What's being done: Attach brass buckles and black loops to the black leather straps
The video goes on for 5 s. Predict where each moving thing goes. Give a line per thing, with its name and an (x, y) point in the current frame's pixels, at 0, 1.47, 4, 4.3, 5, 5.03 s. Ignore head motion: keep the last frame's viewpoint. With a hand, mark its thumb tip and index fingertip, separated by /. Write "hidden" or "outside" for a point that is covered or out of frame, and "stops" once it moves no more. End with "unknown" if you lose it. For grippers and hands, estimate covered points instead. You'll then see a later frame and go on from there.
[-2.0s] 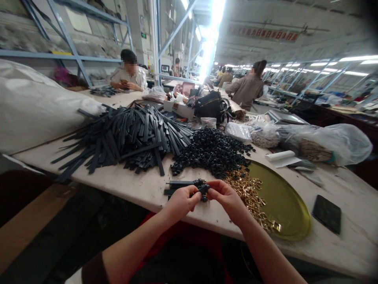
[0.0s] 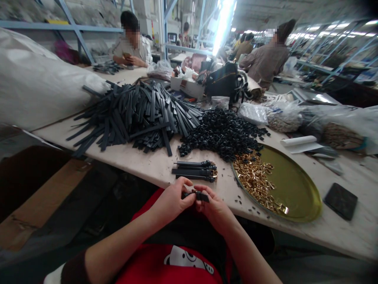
black leather strap with brass buckle: (196, 194) (195, 208) hidden hidden hidden hidden
small black loop: (200, 196) (197, 207) hidden hidden hidden hidden
black leather strap: hidden hidden hidden (111, 113) (185, 192) (184, 190)
left hand: (194, 194)/(192, 187) (196, 212)/(194, 223) (118, 114)/(116, 115) (109, 109)/(111, 112) (196, 178)/(201, 181) (196, 177)/(200, 179)
right hand: (203, 191)/(198, 191) (200, 208)/(193, 203) unknown

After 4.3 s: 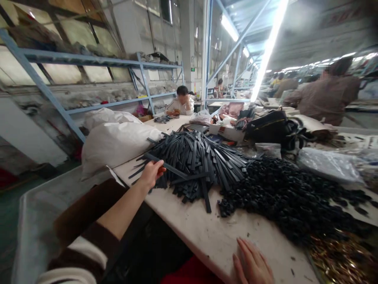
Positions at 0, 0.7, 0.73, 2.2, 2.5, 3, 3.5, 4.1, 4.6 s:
black leather strap: (165, 166) outside outside (235, 265) (240, 260) (245, 267) (250, 257) (249, 269) (246, 266)
small black loop: hidden hidden hidden (262, 244) (264, 253) (263, 265) (254, 257) hidden hidden
brass buckle: hidden hidden hidden hidden hidden hidden hidden (320, 251) (263, 276)
left hand: (165, 163)/(166, 164) (253, 270)/(259, 277) (251, 267)/(258, 271) (242, 251)/(243, 260) (248, 261)/(247, 271) (249, 269)/(245, 282) (251, 253)/(251, 253) (256, 271)/(251, 283) (263, 276)/(261, 283)

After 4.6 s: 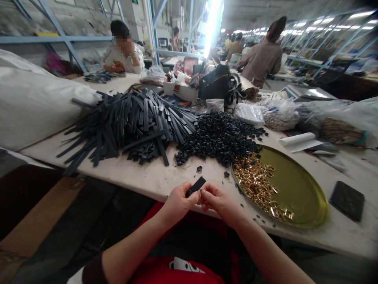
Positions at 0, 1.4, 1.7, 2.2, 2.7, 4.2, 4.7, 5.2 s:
black leather strap: (190, 192) (192, 197) (191, 195) (194, 202) (191, 203) (197, 204) (196, 201) (197, 207)
brass buckle: (200, 192) (202, 198) (200, 196) (203, 202) (199, 201) (196, 203) (194, 201) (196, 208)
left hand: (201, 193)/(200, 197) (199, 197)/(197, 202) (198, 194)/(197, 200) (199, 203)/(198, 208) (199, 204)/(200, 208) (200, 206)/(197, 214) (198, 203)/(193, 212) (200, 209)/(195, 216)
right hand: (200, 190)/(201, 196) (198, 204)/(199, 212) (197, 201)/(199, 209) (201, 203)/(205, 214) (200, 204)/(200, 197) (205, 199)/(201, 205) (197, 207)/(196, 201) (203, 201)/(202, 210)

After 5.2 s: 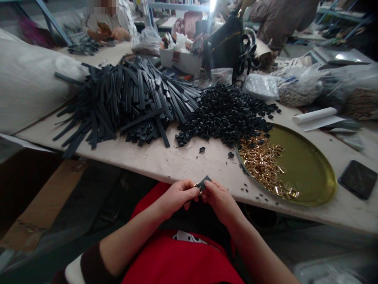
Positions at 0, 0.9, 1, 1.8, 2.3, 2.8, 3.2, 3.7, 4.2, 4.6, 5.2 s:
black leather strap: (198, 187) (189, 163) (187, 163) (192, 175) (193, 179) (191, 174) (195, 180) (199, 193) (198, 205) (197, 203) (188, 163)
brass buckle: (198, 189) hidden hidden hidden (194, 179) (207, 169) (210, 179) (213, 189) (213, 207) (209, 203) (210, 176)
small black loop: (202, 149) (199, 149) (200, 153) (200, 172) (199, 179) (198, 173) (199, 180) hidden hidden hidden hidden
left hand: (201, 190)/(196, 195) (191, 160)/(190, 165) (190, 159)/(188, 165) (198, 176)/(197, 182) (195, 179)/(192, 173) (195, 177)/(196, 176) (199, 183)/(203, 177) (204, 199)/(208, 190) (202, 216)/(206, 203) (199, 208)/(197, 218) (171, 145)/(176, 143)
right hand: (205, 181)/(204, 190) (202, 146)/(199, 149) (202, 150)/(199, 154) (201, 173)/(198, 170) (206, 171)/(199, 175) (199, 168)/(203, 173) (202, 176)/(201, 177) (205, 191)/(203, 192) (203, 208)/(201, 208) (203, 205)/(196, 198) (201, 159)/(204, 155)

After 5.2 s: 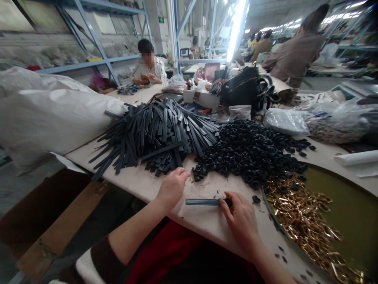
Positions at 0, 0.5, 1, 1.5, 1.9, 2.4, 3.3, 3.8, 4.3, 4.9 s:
brass buckle: (232, 225) (232, 200) stops
black leather strap: (178, 159) (198, 175) outside (215, 278) (214, 215) (214, 223) (220, 238) (215, 212) (218, 219) (214, 212)
small black loop: (256, 200) (256, 200) (257, 199) (234, 216) (230, 208) (227, 214) hidden hidden hidden hidden
brass buckle: hidden hidden hidden hidden hidden hidden hidden hidden (287, 197) (230, 229)
left hand: (189, 181)/(194, 178) (193, 181)/(202, 178) (230, 247)/(230, 244) (227, 241)/(229, 238) (216, 215)/(218, 223) (216, 225)/(216, 236) (224, 255)/(219, 223) (218, 217)/(217, 224) (221, 221)/(220, 230) (229, 226)/(227, 225)
right hand: (222, 200)/(224, 195) (240, 198)/(238, 191) (258, 201)/(253, 197) (239, 217)/(236, 212) (233, 205)/(231, 203) (233, 215)/(225, 208) (232, 253)/(225, 239) (300, 190)/(296, 190) (286, 195)/(285, 201) (230, 234)/(228, 216)

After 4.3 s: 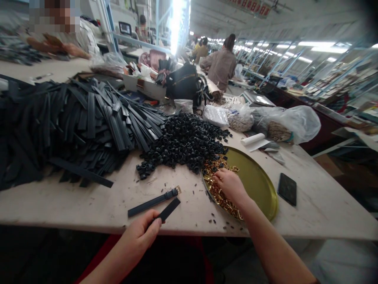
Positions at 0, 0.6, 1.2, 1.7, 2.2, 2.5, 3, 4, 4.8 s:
black leather strap: (163, 216) (154, 219) (160, 237) (159, 229) (159, 232) (157, 216) (157, 204) (154, 236) (155, 229)
brass buckle: (215, 177) (166, 225) (159, 237) (157, 229) (155, 232) hidden hidden hidden (155, 227)
small black loop: hidden hidden hidden hidden hidden hidden (191, 165) (166, 229) (167, 220)
left hand: (162, 219)/(162, 228) (166, 223)/(167, 221) (157, 250)/(164, 249) (159, 232)/(157, 241) (162, 236)/(153, 246) (161, 218)/(164, 218) (160, 203)/(161, 207) (154, 241)/(154, 248) (157, 234)/(164, 224)
right hand: (214, 176)/(214, 180) (165, 231)/(166, 212) (163, 236)/(162, 224) (165, 223)/(162, 229) (161, 233)/(163, 237) (187, 182)/(183, 188) (188, 167)/(191, 165) (167, 224)/(168, 221) (164, 218)/(166, 217)

